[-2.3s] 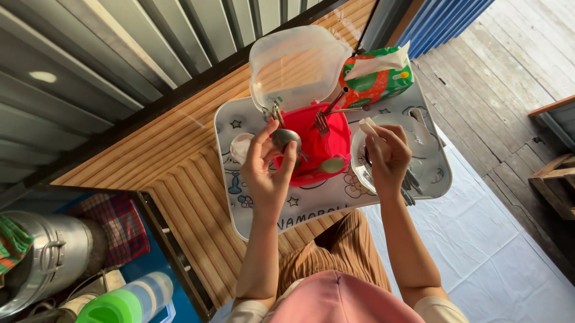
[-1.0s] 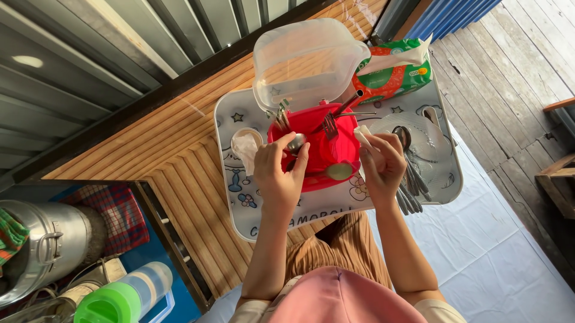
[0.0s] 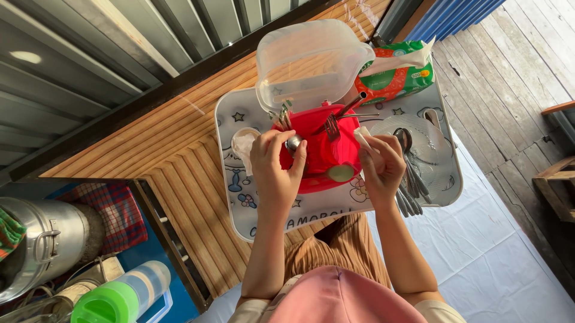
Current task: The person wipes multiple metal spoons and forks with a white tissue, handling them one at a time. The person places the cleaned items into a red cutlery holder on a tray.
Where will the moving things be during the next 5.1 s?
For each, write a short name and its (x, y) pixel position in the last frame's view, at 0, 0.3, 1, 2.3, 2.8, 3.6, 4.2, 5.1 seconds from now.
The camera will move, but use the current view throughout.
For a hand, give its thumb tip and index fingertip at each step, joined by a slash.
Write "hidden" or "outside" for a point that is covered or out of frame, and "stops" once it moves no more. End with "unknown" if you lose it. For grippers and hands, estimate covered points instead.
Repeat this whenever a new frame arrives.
folded white tissue: (363, 137) (363, 139) (445, 145) (443, 154) (443, 163) (434, 152) (443, 145) (434, 149)
metal spoon: hidden hidden (409, 157) (426, 147) (414, 159) (422, 161) (429, 155) (431, 144)
left hand: (305, 141)/(294, 134) (292, 140)/(293, 135) (373, 178)/(377, 174) (418, 184)/(413, 168) (398, 186)/(411, 184) (410, 189)/(415, 181) (418, 187)/(420, 177) (411, 176)/(421, 167)
right hand: (361, 148)/(362, 137) (361, 150)/(362, 138) (437, 157)/(443, 143) (421, 166)/(438, 151) (437, 170)/(442, 161) (437, 164)/(434, 158) (443, 157)/(434, 149) (434, 158)/(428, 152)

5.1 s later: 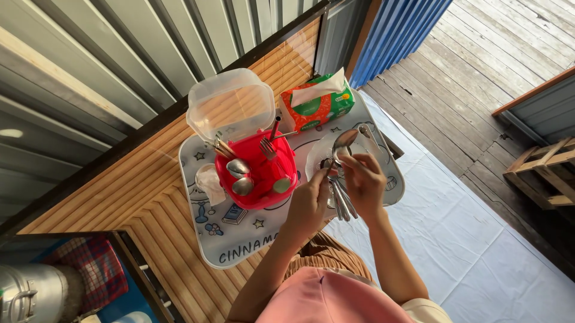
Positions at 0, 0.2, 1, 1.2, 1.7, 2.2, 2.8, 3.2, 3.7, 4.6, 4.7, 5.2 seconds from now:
folded white tissue: (343, 155) (386, 153) (358, 156) (368, 149) (328, 174) (324, 175) (326, 174) (339, 163) (329, 158) (331, 151) (322, 166) (351, 143)
metal spoon: (339, 152) (342, 152) (347, 162) (348, 162) (336, 156) (334, 157) (338, 157) (342, 158) (333, 155) (332, 151) (333, 151) (333, 158)
left hand: (326, 181)/(336, 172) (321, 179)/(334, 170) (324, 186)/(335, 183) (322, 187)/(333, 184) (309, 191)/(317, 161) (306, 193)/(306, 160) (311, 193)/(310, 160) (307, 193)/(313, 205) (299, 190)/(307, 200) (305, 185)/(309, 202) (306, 185)/(312, 201) (311, 189)/(312, 201)
right hand: (346, 163)/(338, 159) (387, 165)/(384, 160) (361, 171)/(358, 172) (372, 166)/(368, 167) (333, 192)/(330, 185) (330, 192)/(331, 192) (329, 184)/(330, 183) (341, 172)/(339, 169) (330, 172)/(326, 164) (337, 166)/(326, 155) (330, 178)/(319, 171) (346, 159)/(346, 155)

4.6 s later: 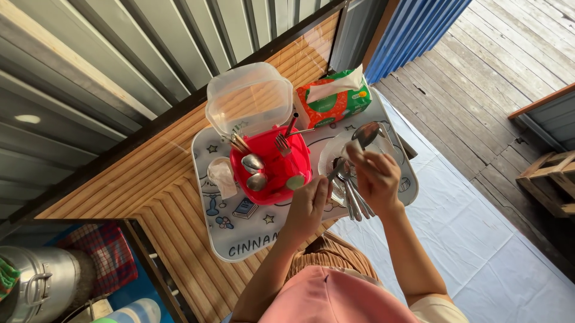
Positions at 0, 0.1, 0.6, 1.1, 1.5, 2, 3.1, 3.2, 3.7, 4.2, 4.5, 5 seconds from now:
folded white tissue: (353, 150) (343, 164) (374, 142) (360, 151) (350, 164) (347, 170) (372, 146) (382, 141) (361, 158) (349, 160) (330, 168) (318, 141)
metal spoon: (354, 150) (355, 150) (354, 157) (354, 152) (354, 151) (358, 152) (354, 157) (353, 158) (354, 152) (368, 152) (344, 161) (237, 175)
left hand: (324, 183)/(328, 200) (326, 183)/(330, 199) (331, 187)/(331, 199) (325, 185)/(327, 199) (326, 184)/(328, 201) (329, 184)/(329, 200) (330, 186)/(333, 192) (330, 187)/(332, 190) (327, 184)/(328, 192) (336, 178)/(341, 196) (303, 180)/(301, 163) (236, 178)/(231, 167)
right hand: (359, 164)/(348, 154) (351, 177)/(340, 169) (368, 158)/(367, 154) (363, 166)/(356, 159) (356, 180)/(346, 174) (351, 187)/(348, 187) (374, 162)/(368, 161) (385, 154)/(378, 152) (367, 169)/(360, 165) (351, 164)/(351, 172) (322, 178)/(336, 176) (305, 156)/(316, 138)

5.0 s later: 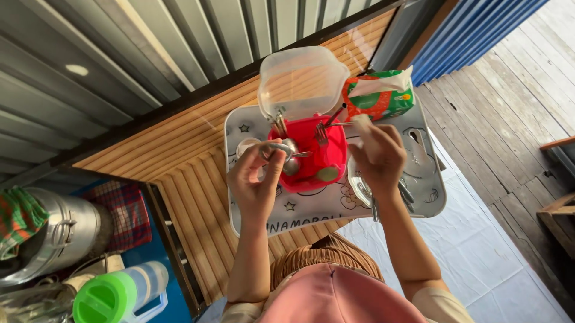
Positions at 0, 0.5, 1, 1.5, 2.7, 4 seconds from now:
folded white tissue: (365, 131) (358, 146) (351, 144) (349, 143) (371, 147) (415, 156)
metal spoon: (284, 150) (287, 149) (290, 150) (292, 151) (294, 146) (298, 142)
left hand: (283, 153)/(280, 141) (297, 146)/(287, 138) (301, 145)/(287, 137) (306, 147)/(286, 137) (300, 145)/(292, 138) (397, 191)/(400, 185)
right hand: (349, 144)/(363, 128) (348, 154)/(355, 140) (343, 151)/(348, 139) (341, 151)/(346, 137) (362, 154)/(368, 142) (402, 167)/(414, 148)

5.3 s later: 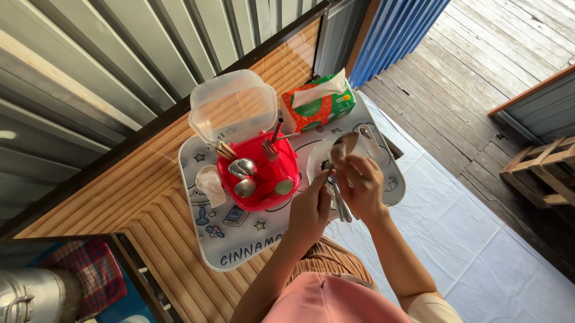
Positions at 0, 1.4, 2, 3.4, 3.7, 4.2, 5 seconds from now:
folded white tissue: (339, 153) (332, 155) (339, 145) (334, 143) (333, 144) (345, 144) (336, 135)
metal spoon: (338, 155) (326, 160) (319, 163) (313, 169) (315, 169) (314, 168) (308, 167)
left hand: (324, 188)/(333, 171) (310, 191)/(317, 177) (304, 192)/(314, 178) (290, 189)/(299, 186) (290, 189)/(300, 186) (287, 189)/(297, 185) (283, 187)/(295, 185)
right hand: (339, 168)/(334, 162) (334, 172)/(333, 168) (340, 159)/(338, 153) (339, 160)/(334, 156) (337, 158)/(333, 157) (348, 160)/(341, 157) (339, 145)/(333, 142)

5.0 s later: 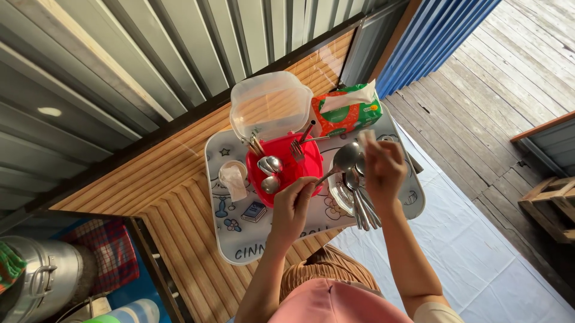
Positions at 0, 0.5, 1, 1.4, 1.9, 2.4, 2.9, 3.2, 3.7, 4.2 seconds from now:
folded white tissue: (367, 139) (368, 145) (345, 159) (376, 145) (361, 153) (337, 164) (308, 165) (289, 165) (319, 159) (315, 160)
metal spoon: (337, 167) (333, 164) (334, 170) (330, 160) (336, 164) (330, 153) (309, 163) (271, 168) (259, 166) (263, 165)
left hand: (310, 184)/(321, 183) (312, 185)/(317, 180) (322, 190)/(323, 181) (307, 182)/(320, 181) (317, 181)/(330, 184) (316, 180)/(326, 178) (287, 180)/(280, 159) (272, 171)/(272, 168) (263, 169)/(253, 162) (272, 170)/(257, 157)
right hand: (369, 149)/(363, 146) (371, 159)/(362, 154) (351, 174)/(346, 168) (379, 159)/(371, 149) (364, 167)/(355, 154) (334, 169)/(329, 165) (307, 176)/(309, 175) (291, 172)/(292, 167) (313, 165)/(315, 157) (312, 168)/(313, 162)

